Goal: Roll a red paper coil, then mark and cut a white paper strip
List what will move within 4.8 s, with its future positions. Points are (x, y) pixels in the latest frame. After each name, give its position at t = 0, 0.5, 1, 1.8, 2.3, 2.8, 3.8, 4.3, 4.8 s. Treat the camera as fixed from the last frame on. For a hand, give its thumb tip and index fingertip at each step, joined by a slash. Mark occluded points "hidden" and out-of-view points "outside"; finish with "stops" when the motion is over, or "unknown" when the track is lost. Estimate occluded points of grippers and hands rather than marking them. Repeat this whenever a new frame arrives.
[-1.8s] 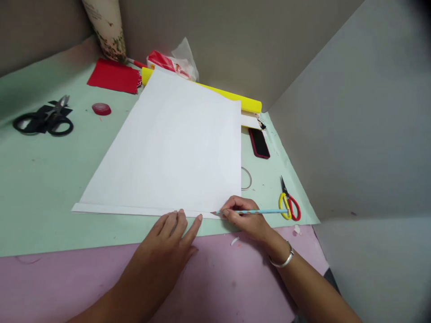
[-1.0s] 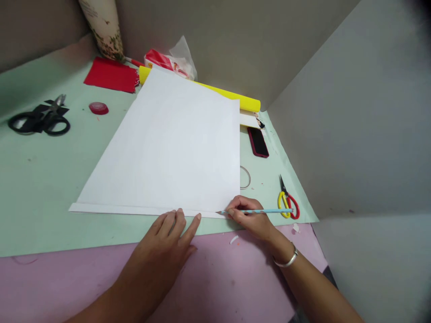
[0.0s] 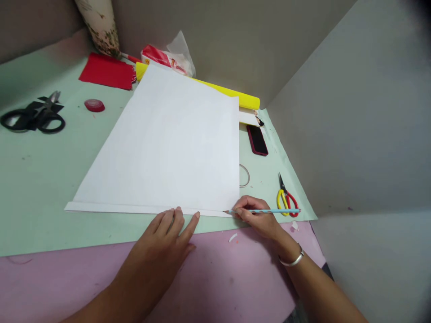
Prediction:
light blue pencil: (263, 211) (267, 212) (272, 213) (272, 211) (274, 211) (276, 212) (290, 214) (281, 215) (279, 215)
right hand: (238, 211)/(237, 214) (242, 212)/(241, 215) (247, 213)/(247, 216) (248, 210)/(248, 214) (249, 211)/(249, 215) (251, 211)/(251, 214) (262, 208)/(260, 211) (254, 212)/(254, 216) (253, 211)/(253, 216)

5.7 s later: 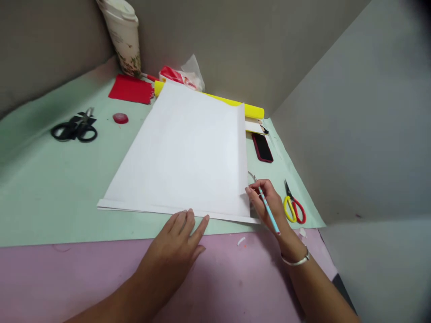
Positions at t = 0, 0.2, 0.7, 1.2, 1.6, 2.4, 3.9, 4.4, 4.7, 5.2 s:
large white paper sheet: (189, 154) (189, 158) (201, 155) (199, 157) (199, 159) (204, 163) (195, 160) (200, 147) (205, 151) (199, 151)
light blue pencil: (267, 206) (263, 201) (253, 217) (236, 221) (242, 221) (236, 235) (237, 187) stops
long red and white paper strip: (176, 211) (178, 212) (161, 211) (151, 218) (79, 195) (58, 144) stops
left hand: (200, 239)/(205, 219) (196, 240)/(201, 219) (175, 223)/(182, 206) (145, 210)/(151, 198) (122, 187)/(126, 192) (101, 142)/(100, 151) (116, 141)/(121, 140) (143, 164)/(145, 171) (160, 173)/(162, 180) (162, 178)/(155, 181)
right hand: (247, 190)/(253, 190) (242, 188)/(248, 189) (240, 191)/(245, 195) (227, 193)/(232, 197) (230, 194)/(234, 198) (231, 203)/(234, 208) (200, 224)/(186, 221) (195, 197)/(185, 195) (194, 201)/(185, 198) (185, 216)/(179, 216)

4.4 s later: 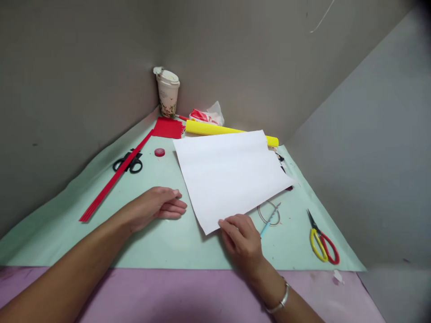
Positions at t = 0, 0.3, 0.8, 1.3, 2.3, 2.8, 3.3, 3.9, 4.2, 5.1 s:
large white paper sheet: (228, 176) (232, 179) (226, 179) (228, 179) (226, 177) (226, 177) (225, 193) (229, 194) stops
scissors with yellow and red handles: (320, 238) (320, 238) (320, 238) (320, 238) (321, 237) (327, 253) outside outside outside outside
left hand: (183, 191)/(182, 197) (196, 200)/(196, 206) (198, 205)/(191, 207) (197, 205)/(191, 210) (185, 222)/(186, 231) (198, 234)/(188, 236) (202, 275)/(188, 278) (211, 276)/(207, 285) (212, 275)/(210, 290) (215, 279)/(211, 297)
right hand: (227, 225)/(220, 222) (226, 229)/(220, 226) (217, 244)/(211, 243) (247, 233)/(240, 226) (322, 246)/(328, 242) (333, 266)/(327, 249) outside outside outside outside

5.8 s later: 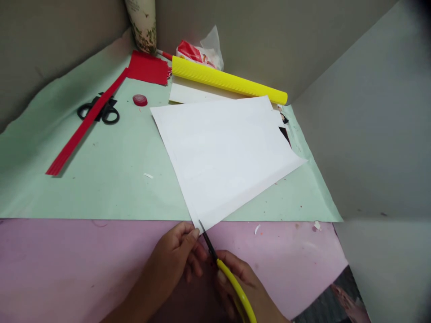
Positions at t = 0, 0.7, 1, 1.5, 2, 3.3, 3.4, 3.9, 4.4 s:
left hand: (208, 229)/(201, 243) (208, 229)/(199, 243) (206, 230)/(198, 245) (208, 229)/(200, 243) (207, 230)/(198, 245) (207, 231)/(201, 247) (208, 231)/(201, 247) (207, 231)/(201, 249) (196, 221)/(193, 244)
right hand: (215, 273)/(204, 266) (217, 274)/(206, 267) (217, 272)/(206, 269) (218, 274)/(207, 270) (217, 276)/(206, 277) (215, 272)/(208, 270) (215, 272)/(207, 270) (215, 272)/(207, 271) (218, 277)/(209, 275)

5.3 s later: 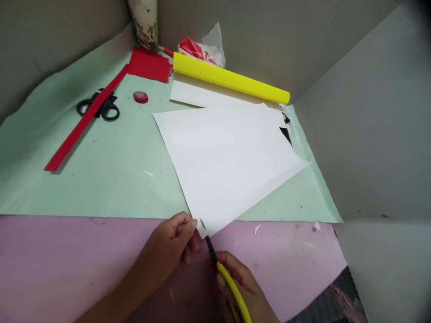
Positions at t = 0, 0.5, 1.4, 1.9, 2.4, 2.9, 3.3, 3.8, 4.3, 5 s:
large white paper sheet: (226, 161) (223, 160) (220, 160) (219, 160) (218, 163) stops
left hand: (202, 218)/(195, 241) (200, 219)/(195, 243) (202, 221)/(194, 243) (203, 222)/(195, 242) (201, 217)/(194, 243) (201, 219)/(195, 243) (203, 222)/(195, 245) (201, 220)/(195, 245) (202, 219)/(195, 246) (191, 213)/(189, 239)

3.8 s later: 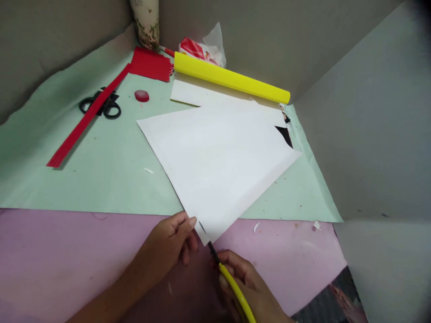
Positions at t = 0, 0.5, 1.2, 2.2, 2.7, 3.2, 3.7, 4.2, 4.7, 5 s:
left hand: (200, 217)/(194, 241) (201, 216)/(194, 242) (190, 210)/(188, 235) (192, 212)/(189, 234) stops

